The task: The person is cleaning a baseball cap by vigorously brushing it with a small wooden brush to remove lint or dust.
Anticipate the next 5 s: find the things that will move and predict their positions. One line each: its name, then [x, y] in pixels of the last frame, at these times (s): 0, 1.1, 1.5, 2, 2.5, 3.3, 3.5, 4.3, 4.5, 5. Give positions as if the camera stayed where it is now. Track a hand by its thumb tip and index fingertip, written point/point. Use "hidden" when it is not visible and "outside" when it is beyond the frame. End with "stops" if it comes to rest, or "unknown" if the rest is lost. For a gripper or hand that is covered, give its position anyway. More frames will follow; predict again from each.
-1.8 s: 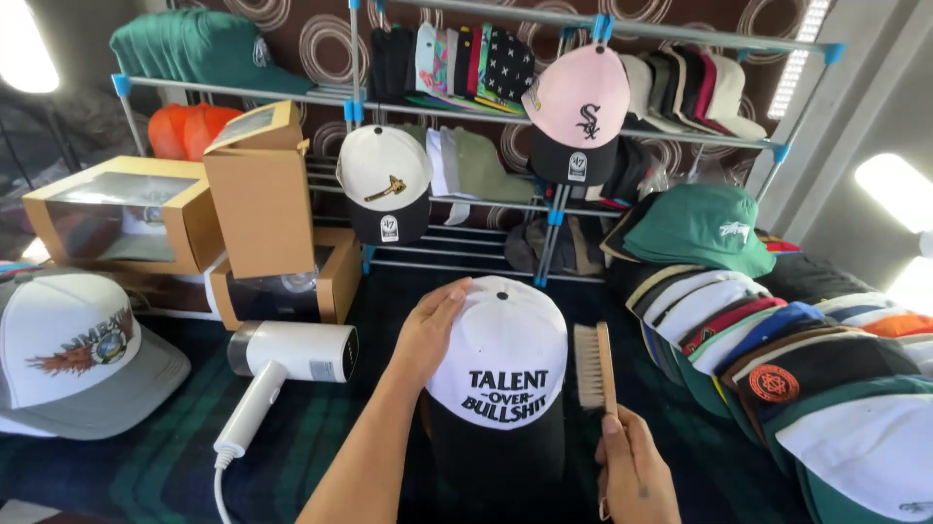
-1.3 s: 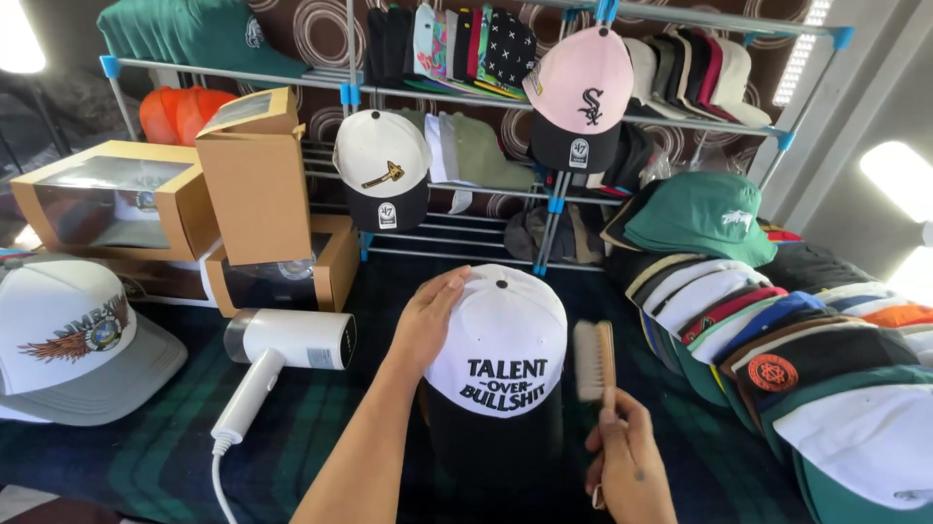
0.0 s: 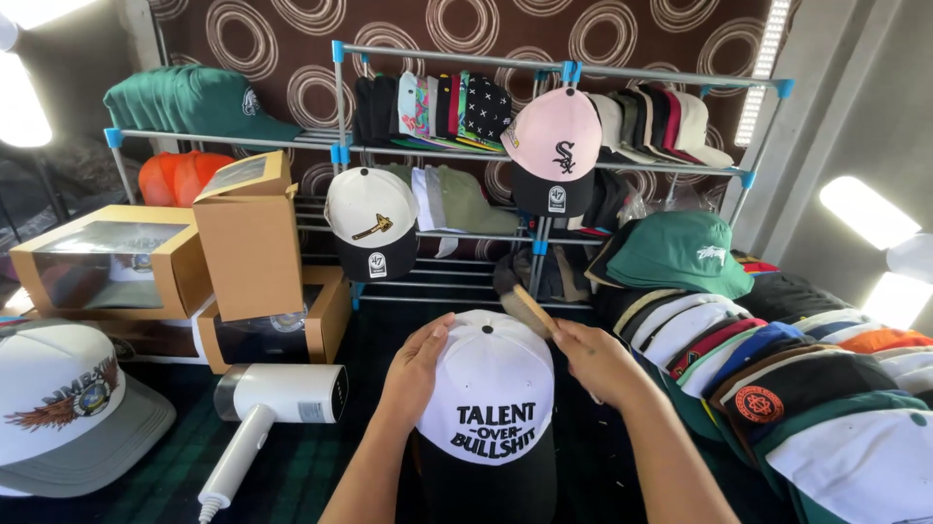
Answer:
small wooden brush: [534, 311] [571, 369] [528, 315] [527, 283] [529, 316] [489, 299] [447, 314] [500, 303] [442, 304] [470, 303]
left hand: [440, 328]/[455, 318] [442, 326]/[453, 316] [441, 327]/[454, 316] [504, 332]/[504, 318] [488, 321]/[499, 318] [479, 295]/[457, 308] [442, 311]/[418, 328] [444, 291]/[433, 309] [421, 324]/[412, 338] [454, 314]/[442, 331]
right hand: [559, 337]/[554, 325] [595, 401]/[581, 389] [560, 343]/[549, 324] [555, 345]/[562, 331] [480, 404]/[480, 396] [472, 410]/[471, 412] [474, 407]/[468, 405] [520, 398]/[548, 352] [523, 387]/[553, 348] [522, 373]/[549, 346]

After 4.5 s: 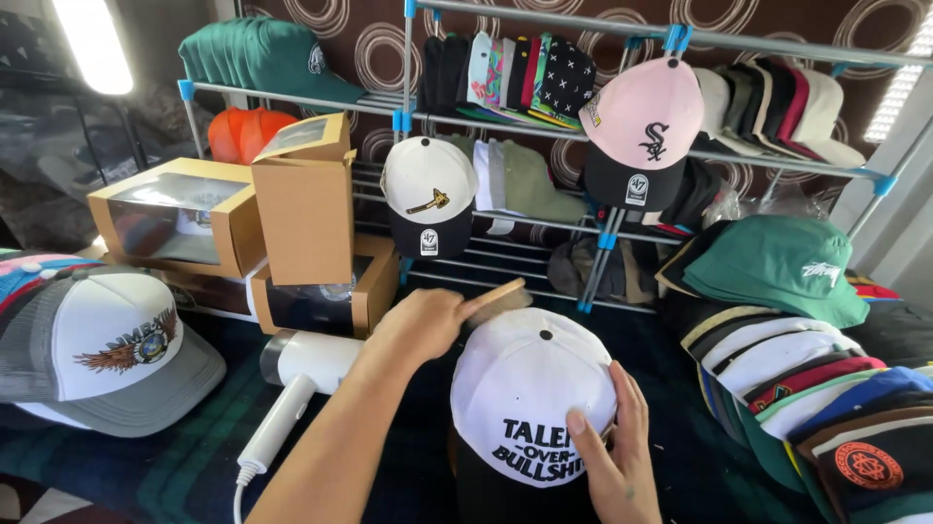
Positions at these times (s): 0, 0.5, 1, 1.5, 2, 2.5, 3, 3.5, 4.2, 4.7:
small wooden brush: [493, 301] [524, 307] [490, 326] [458, 371] [495, 339] [533, 326] [487, 344] [524, 333] [482, 312] hidden
left hand: [467, 321]/[456, 334] [505, 318]/[489, 333] [460, 382]/[454, 340] [443, 433]/[426, 380] [474, 404]/[471, 351] [490, 367]/[493, 332] [442, 404]/[437, 368] [450, 376]/[453, 335] [455, 313]/[457, 322] [494, 296]/[493, 312]
right hand: [575, 409]/[612, 366] [576, 394]/[609, 363] [560, 325]/[558, 342] [558, 324]/[548, 332] [570, 324]/[555, 331] [581, 332]/[562, 339] [587, 331]/[566, 329] [589, 335]/[573, 338] [514, 438]/[500, 417] [512, 429]/[495, 415]

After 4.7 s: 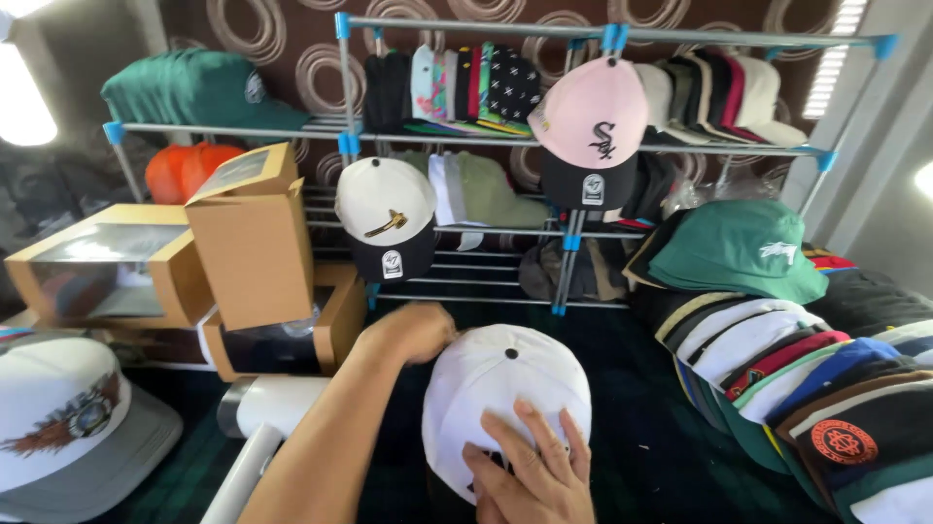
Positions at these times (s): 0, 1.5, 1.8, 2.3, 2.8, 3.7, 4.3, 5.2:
small wooden brush: hidden [480, 361] [457, 429] [391, 476] [449, 487] outside [668, 502] outside
left hand: [460, 319]/[462, 335] [439, 439]/[450, 383] [423, 509]/[407, 455] outside/[385, 514] outside outside outside outside
right hand: [488, 465]/[468, 452] [560, 447]/[570, 398] [562, 446]/[570, 399] [517, 510]/[529, 464] outside/[476, 472] outside outside outside

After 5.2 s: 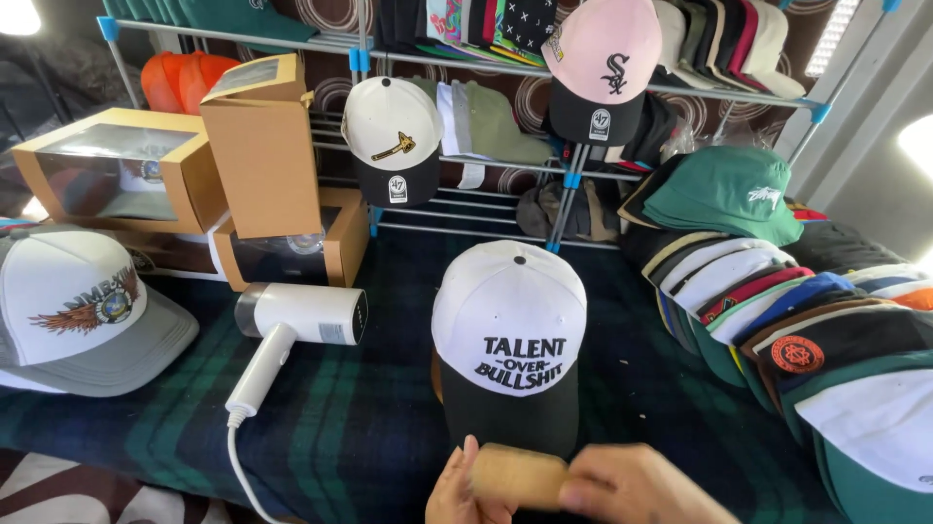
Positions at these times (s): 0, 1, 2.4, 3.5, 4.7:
small wooden brush: [520, 476] [596, 387] [638, 363] [527, 345] [539, 234]
left hand: [470, 434]/[482, 443] [465, 431]/[484, 436] [466, 437]/[486, 436] [474, 417]/[437, 442] [483, 402]/[487, 383]
right hand: [587, 483]/[588, 479] [613, 422]/[646, 447] [661, 388]/[694, 424] [561, 377]/[593, 372] [590, 264]/[583, 260]

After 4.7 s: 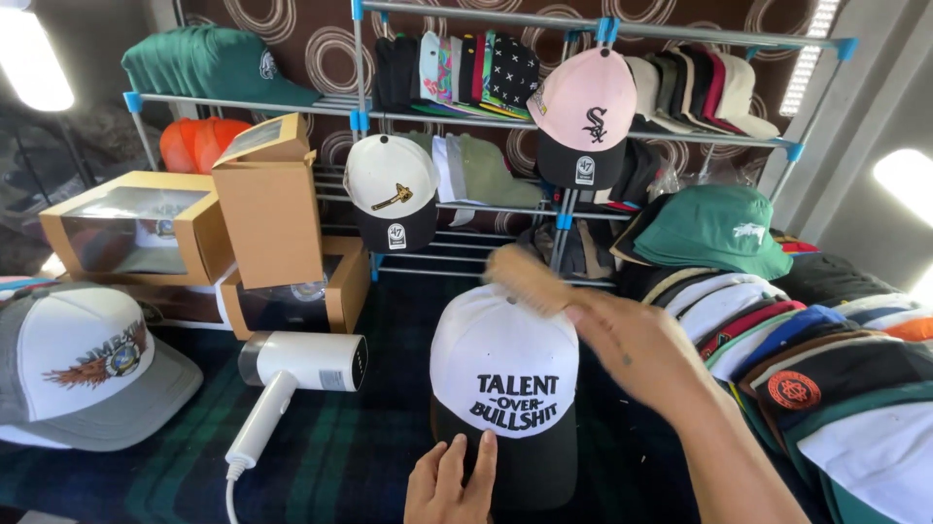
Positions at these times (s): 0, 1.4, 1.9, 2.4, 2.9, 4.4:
small wooden brush: [532, 282] [597, 376] [609, 368] [620, 355] [597, 369] [578, 287]
left hand: [484, 452]/[487, 433] [478, 310]/[476, 292] [478, 315]/[476, 295] stops
right hand: [581, 311]/[576, 306] [616, 390]/[613, 421] [626, 416]/[621, 423] [631, 409]/[616, 410] [604, 422]/[614, 386] [600, 316]/[591, 310]

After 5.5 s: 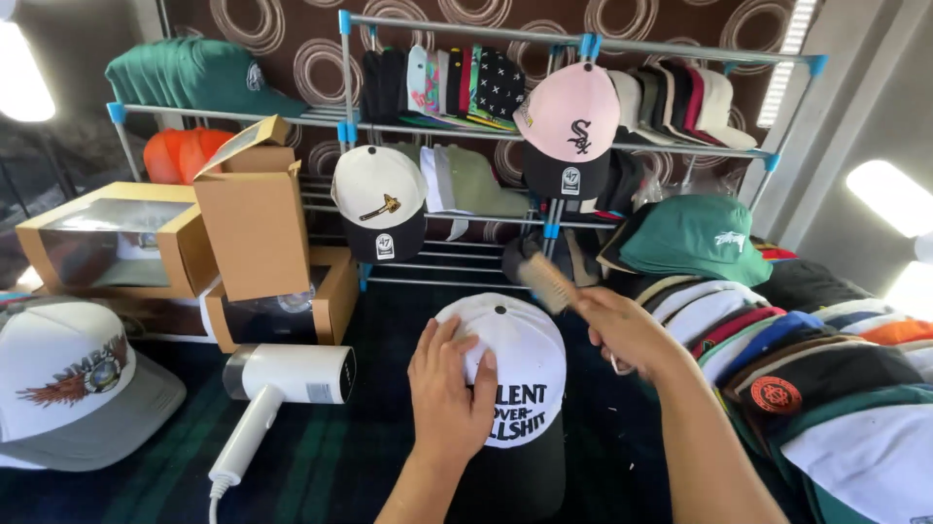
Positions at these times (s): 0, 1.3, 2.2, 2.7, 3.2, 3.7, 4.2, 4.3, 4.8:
small wooden brush: [550, 284] [479, 285] [432, 313] [455, 288] [496, 313] [439, 342] [510, 335] [476, 316] [390, 359]
left hand: [489, 363]/[476, 348] [455, 286]/[444, 306] [420, 324]/[408, 328] [429, 305]/[426, 323] [453, 340]/[458, 341] [414, 402]/[416, 381] [460, 377]/[452, 343] [452, 356]/[454, 344] [421, 399]/[411, 412]
right hand: [560, 333]/[563, 343] [485, 423]/[484, 401] [487, 431]/[481, 412] [493, 421]/[491, 404] [485, 402]/[530, 327] [517, 368]/[526, 330] [529, 359]/[524, 333] [534, 355]/[529, 332] [471, 441]/[488, 378]

